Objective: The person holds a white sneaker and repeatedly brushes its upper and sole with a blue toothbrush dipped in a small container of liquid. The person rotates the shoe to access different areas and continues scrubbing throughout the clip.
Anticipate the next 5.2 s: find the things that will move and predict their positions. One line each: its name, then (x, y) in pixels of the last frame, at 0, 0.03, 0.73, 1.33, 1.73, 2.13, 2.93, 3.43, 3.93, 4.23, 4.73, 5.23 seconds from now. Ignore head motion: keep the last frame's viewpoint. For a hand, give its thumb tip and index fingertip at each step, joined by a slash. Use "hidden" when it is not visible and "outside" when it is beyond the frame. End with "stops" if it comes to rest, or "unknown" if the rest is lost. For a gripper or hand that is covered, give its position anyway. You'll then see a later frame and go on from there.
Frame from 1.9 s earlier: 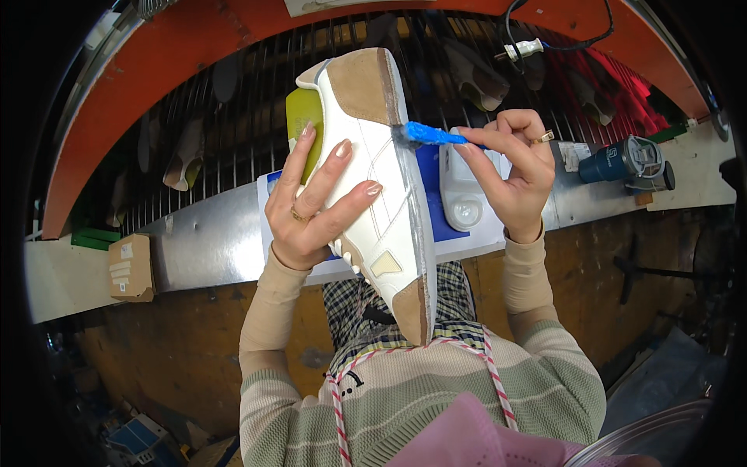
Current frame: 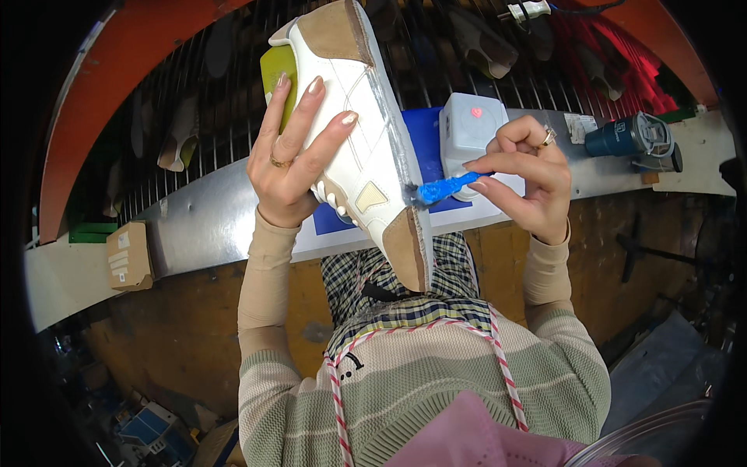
white and tan sneaker: (356, 142) (356, 142) (349, 142) (359, 136) (371, 124) (368, 125) (370, 140) (376, 142) (371, 144) (372, 149) (386, 181) (388, 183)
blue toothbrush: (455, 184) (458, 187) (495, 173) (492, 188) (460, 189) (456, 173) (455, 156) (455, 138) (464, 181) (468, 191) (470, 180) (455, 191)
left hand: (356, 146)/(356, 117) (356, 146)/(356, 116) (335, 130)/(330, 95) (346, 132)/(345, 96) (355, 118)/(360, 81) (350, 122)/(356, 80) (350, 134)/(363, 93) (354, 137)/(368, 96) (349, 138)/(361, 91) (345, 145)/(356, 94) (361, 214)/(368, 151) (373, 243)/(383, 197)
right hand: (472, 184)/(473, 162) (472, 186)/(473, 164) (506, 185)/(510, 179) (503, 198)/(501, 199) (469, 206)/(470, 192) (468, 189)/(474, 173) (468, 169)/(473, 151) (473, 154)/(478, 136) (479, 187)/(482, 166) (482, 194)/(487, 171) (477, 184)/(485, 156) (464, 183)/(467, 154)

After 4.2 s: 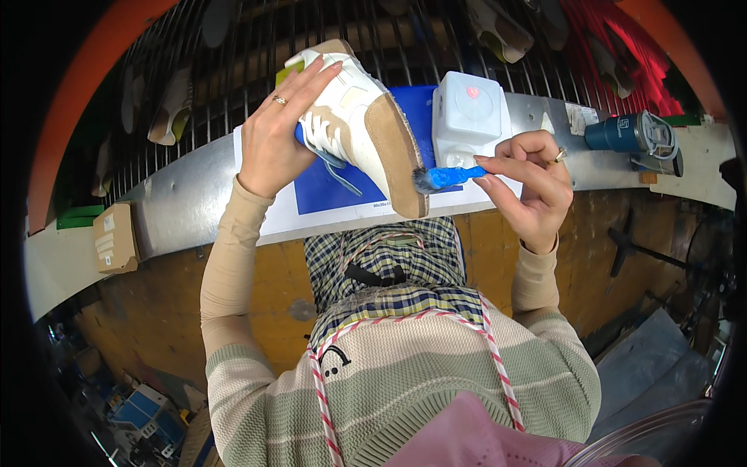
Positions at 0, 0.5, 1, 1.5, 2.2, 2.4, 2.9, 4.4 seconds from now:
white and tan sneaker: (360, 126) (373, 160) (375, 162) (293, 145) (327, 162) (376, 154) (390, 154) (380, 144)
blue toothbrush: (460, 175) (463, 165) (446, 175) (484, 152) (479, 179) (451, 140) (455, 82) (451, 115)
left hand: (331, 121)/(343, 68) (346, 194)/(355, 128) (357, 225)/(370, 176) (263, 182)/(284, 147) (279, 162)/(301, 140) (345, 164)/(340, 127) (379, 198)/(353, 118) (354, 152)/(338, 106)
right hand: (475, 180)/(482, 156) (470, 169)/(481, 139) (456, 167)/(461, 136) (494, 166)/(497, 158) (484, 182)/(482, 182) (462, 160)/(458, 155) (465, 102)/(475, 87) (465, 136)/(473, 116)

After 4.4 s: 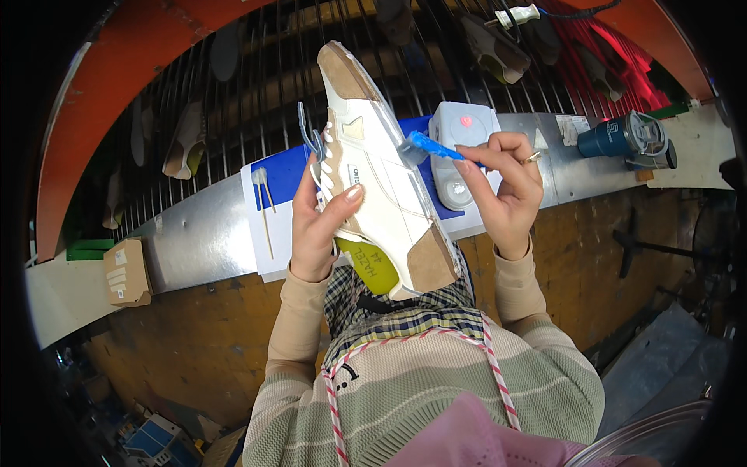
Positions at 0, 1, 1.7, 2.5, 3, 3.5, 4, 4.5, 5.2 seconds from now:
white and tan sneaker: (379, 181) (376, 186) (381, 192) (370, 198) (375, 202) (372, 209) (381, 222) (363, 247) (363, 221)
blue toothbrush: (441, 149) (453, 186) (440, 141) (482, 216) (447, 176) (463, 201) (448, 201) (371, 224) (409, 189)
left hand: (356, 191)/(338, 147) (343, 191)/(329, 150) (342, 189)/(333, 153) (317, 174)/(337, 153) (322, 181)/(340, 161) (316, 180)/(342, 160) (346, 192)/(387, 180) (364, 238)/(401, 241) (340, 203)/(381, 193)
right hand: (456, 168)/(462, 148) (468, 191)/(468, 175) (455, 155)/(464, 136) (500, 219)/(504, 203) (469, 186)/(477, 169) (485, 201)/(487, 178) (476, 200)/(464, 163) (395, 200)/(376, 180) (432, 192)/(423, 172)

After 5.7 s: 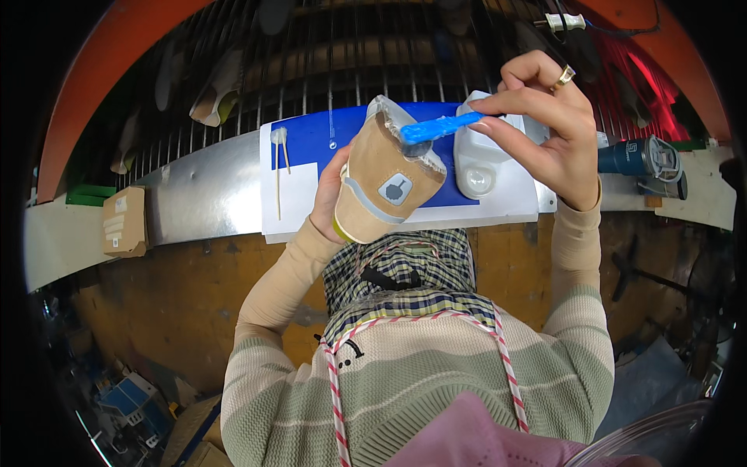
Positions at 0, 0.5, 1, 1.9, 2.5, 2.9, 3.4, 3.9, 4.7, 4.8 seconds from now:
white and tan sneaker: (389, 169) (376, 166) (364, 145) (354, 101) (348, 60) (344, 44) (347, 42) (384, 33) stops
blue toothbrush: (446, 125) (484, 135) (409, 103) (460, 60) (456, 60) (449, 59) (439, 75) (437, 75) stops
left hand: (342, 148)/(389, 139) (328, 142)/(382, 131) (321, 127)/(367, 110) (335, 104)/(369, 92) (335, 76)/(346, 65) (328, 67)/(341, 56) (323, 76)/(338, 84) (562, 62)/(554, 40) unknown
right hand: (479, 130)/(484, 108) (501, 133)/(507, 107) (436, 120)/(442, 106) (465, 60)/(471, 58) (460, 65)/(465, 66) (452, 66)/(459, 69) (440, 74)/(450, 77) (441, 70)/(449, 74) (439, 76)/(443, 77) (439, 74)/(442, 75)

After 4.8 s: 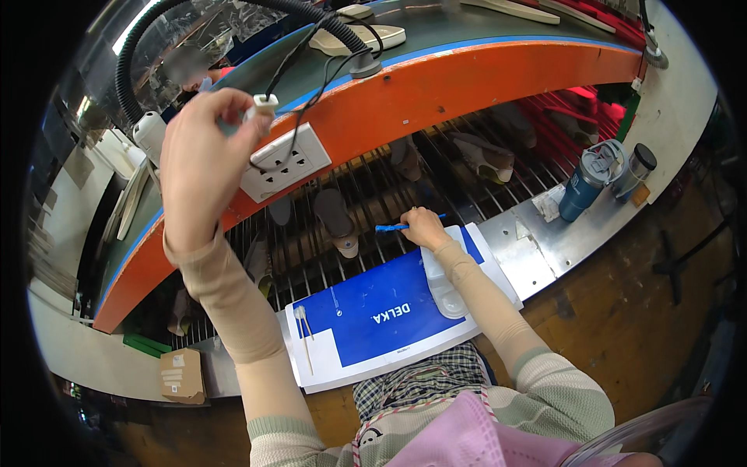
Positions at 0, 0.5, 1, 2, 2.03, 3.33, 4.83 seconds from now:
white plug with black cord: (263, 109) (328, 45) (401, 47) hidden hidden (416, 91) (416, 91)
left hand: (269, 113)/(253, 103) (335, 42)/(339, 36) (333, 49)/(351, 29) (399, 28)/(369, 24) (398, 26)/(366, 22) (357, 339)/(386, 289) (287, 122)/(267, 99)

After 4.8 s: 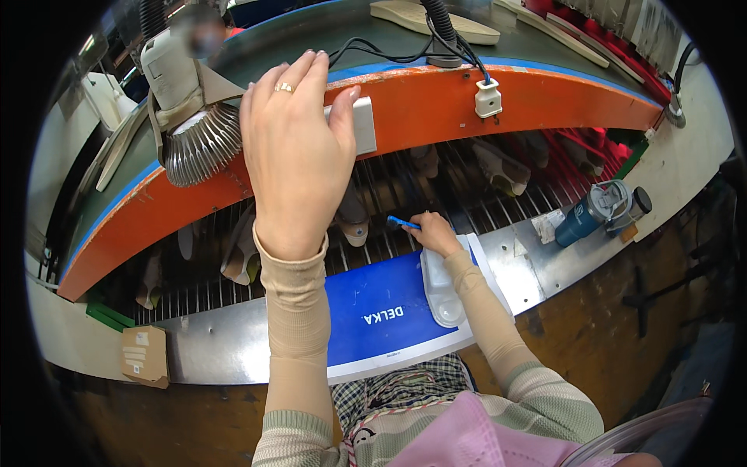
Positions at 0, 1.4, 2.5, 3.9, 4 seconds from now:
blue toothbrush: (405, 223) (401, 236) (421, 243) (478, 317) (477, 314)
left hand: (343, 91)/(323, 57) (280, 188)/(285, 186) (225, 343)/(241, 333) (236, 365)/(260, 310) (234, 366)/(253, 307)
right hand: (404, 226)/(413, 226) (409, 240)/(412, 237) (392, 255)/(371, 248) (481, 321)/(484, 311) (479, 319)/(482, 312)

